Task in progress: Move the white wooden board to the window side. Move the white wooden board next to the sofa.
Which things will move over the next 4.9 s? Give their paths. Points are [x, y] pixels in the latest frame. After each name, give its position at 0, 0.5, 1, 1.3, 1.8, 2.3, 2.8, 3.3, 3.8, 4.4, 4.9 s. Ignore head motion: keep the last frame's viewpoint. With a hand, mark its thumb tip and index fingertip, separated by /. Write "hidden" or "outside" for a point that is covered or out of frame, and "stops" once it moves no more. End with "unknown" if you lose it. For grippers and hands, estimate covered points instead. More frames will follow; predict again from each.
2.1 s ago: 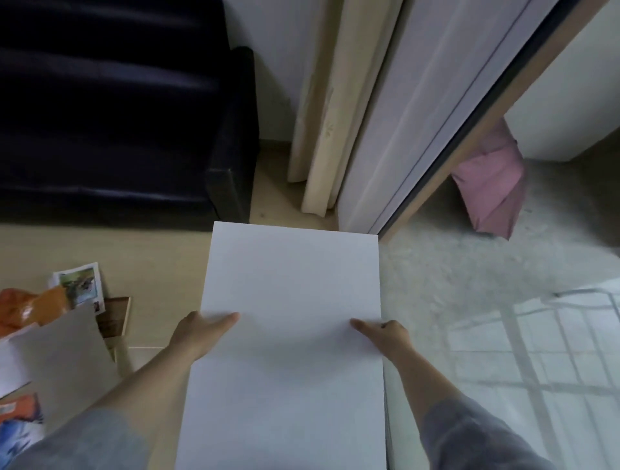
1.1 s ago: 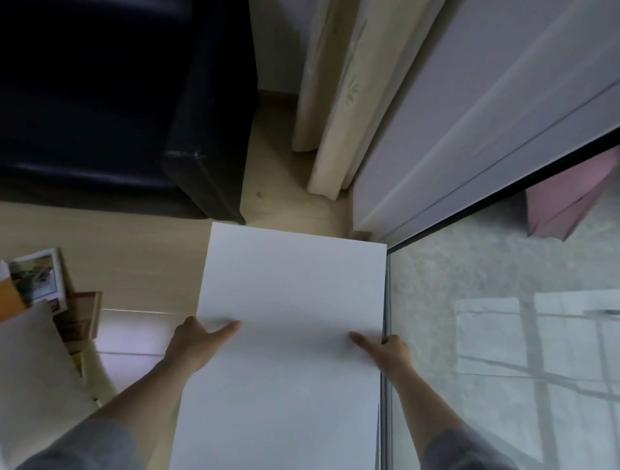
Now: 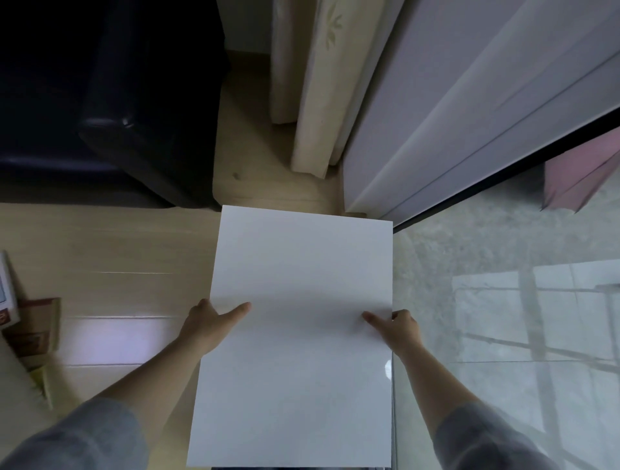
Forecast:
left hand: [248, 302]/[208, 301] [215, 360]/[189, 343] outside unknown
right hand: [361, 313]/[385, 324] [347, 353]/[372, 344] outside outside unknown

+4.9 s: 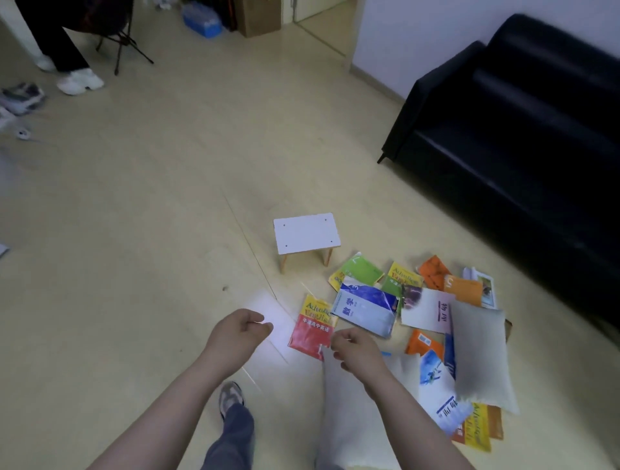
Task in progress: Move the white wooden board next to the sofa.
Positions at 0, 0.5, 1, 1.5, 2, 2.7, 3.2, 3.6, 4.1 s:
small white wooden stool: [307, 234] [307, 234] [307, 234] [307, 234] [307, 234] [304, 234] [306, 229] [319, 204] [332, 137]
left hand: [274, 323]/[266, 319] [233, 228]/[231, 230] [255, 131]/[253, 139] [298, 132]/[297, 135] [312, 172]/[310, 174] [310, 217]/[307, 213] [320, 211]/[310, 213] [330, 185]/[322, 182] [346, 113]/[336, 112]
right hand: [332, 337]/[330, 340] [287, 260]/[287, 269] [310, 190]/[311, 192] [326, 189]/[323, 191] [323, 207]/[320, 209] [317, 241]/[317, 253] [320, 235]/[318, 243] [335, 211]/[335, 214] [352, 133]/[358, 140]

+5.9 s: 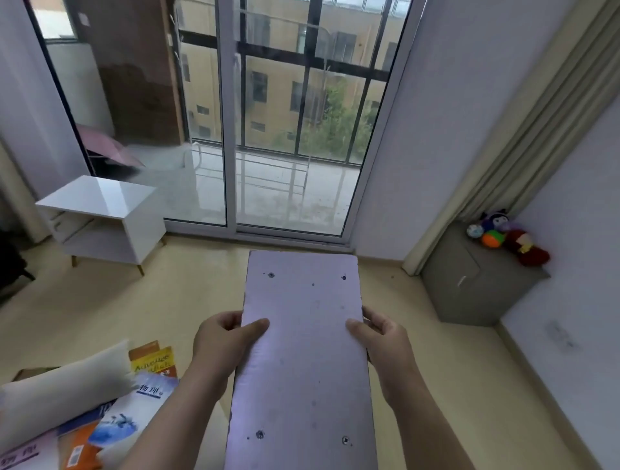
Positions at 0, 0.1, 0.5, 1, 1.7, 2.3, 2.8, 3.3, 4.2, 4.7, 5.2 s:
small white wooden stool: [303, 354] [303, 326] [309, 263] [267, 231] [196, 190] [138, 180] [68, 190] [20, 217] [27, 298] [29, 316] [19, 329]
left hand: [273, 326]/[265, 321] [273, 297]/[270, 295] [286, 242]/[282, 242] [246, 214]/[242, 214] [173, 175]/[170, 176] [114, 167]/[111, 168] [35, 175]/[36, 177] outside outside outside outside
right hand: [349, 324]/[345, 306] [344, 294]/[342, 280] [338, 228]/[332, 220] [286, 196]/[280, 194] [207, 153]/[203, 161] [140, 145]/[137, 152] [64, 155]/[65, 160] [10, 189]/[2, 188] [12, 273]/[10, 276] [14, 292]/[10, 293] [7, 302]/[2, 303]

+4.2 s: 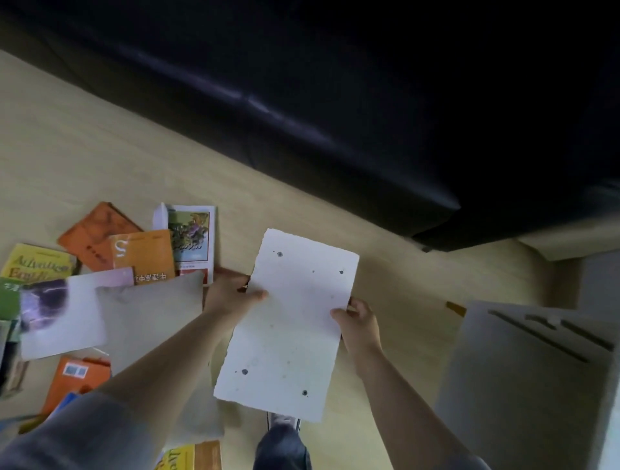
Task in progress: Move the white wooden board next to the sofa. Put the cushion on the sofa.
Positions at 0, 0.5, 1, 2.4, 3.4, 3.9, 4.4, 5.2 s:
small white wooden stool: [291, 324] [283, 305] [265, 292] [265, 280] stops
rectangular beige cushion: [160, 349] [160, 349] [160, 349] [160, 349] [159, 357] [128, 424] outside hidden
left hand: [267, 290]/[261, 288] [264, 278]/[257, 276] [247, 264]/[242, 260] [110, 431]/[110, 422] [141, 403]/[120, 395] [76, 459]/[76, 444] outside unknown
right hand: [334, 312]/[335, 302] [319, 294]/[320, 286] [300, 285]/[303, 275] [177, 408]/[181, 387] [155, 397]/[194, 382] [131, 430]/[147, 428] outside unknown

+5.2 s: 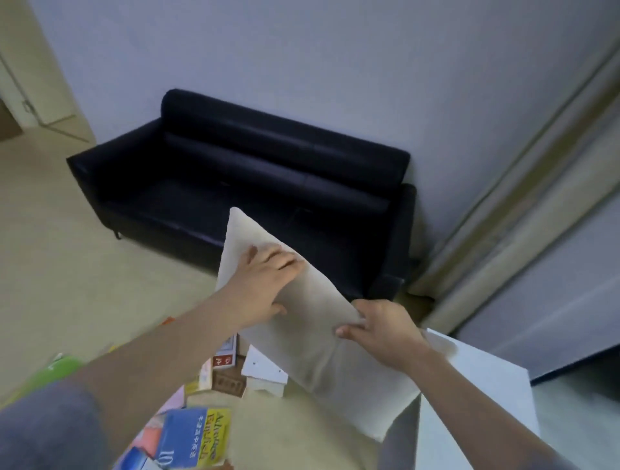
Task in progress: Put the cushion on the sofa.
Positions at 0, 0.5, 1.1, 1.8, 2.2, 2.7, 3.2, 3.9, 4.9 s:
rectangular beige cushion: [315, 334] [393, 279] [382, 208] [366, 188] [350, 190] [342, 203] [343, 214] stops
left hand: [286, 305]/[306, 258] [375, 229]/[372, 230] [375, 174]/[374, 175] [359, 156]/[360, 156] [341, 160]/[343, 159] [332, 173]/[335, 173] [328, 189]/[335, 181] [346, 182]/[346, 182] [362, 139]/[362, 136]
right hand: [336, 327]/[357, 327] [421, 256]/[437, 258] [409, 187]/[411, 188] [388, 166]/[388, 165] [368, 167]/[369, 166] [358, 183]/[358, 180] [361, 195]/[359, 192] [367, 188]/[370, 186] [388, 149]/[391, 147]

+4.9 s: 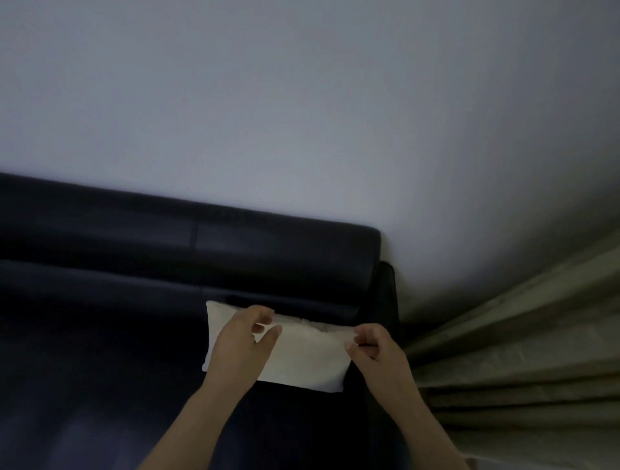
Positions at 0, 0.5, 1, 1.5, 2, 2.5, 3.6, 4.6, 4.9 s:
left hand: [278, 325]/[277, 312] [266, 454]/[256, 438] outside unknown
right hand: [347, 341]/[352, 327] [346, 419]/[344, 400] outside outside unknown

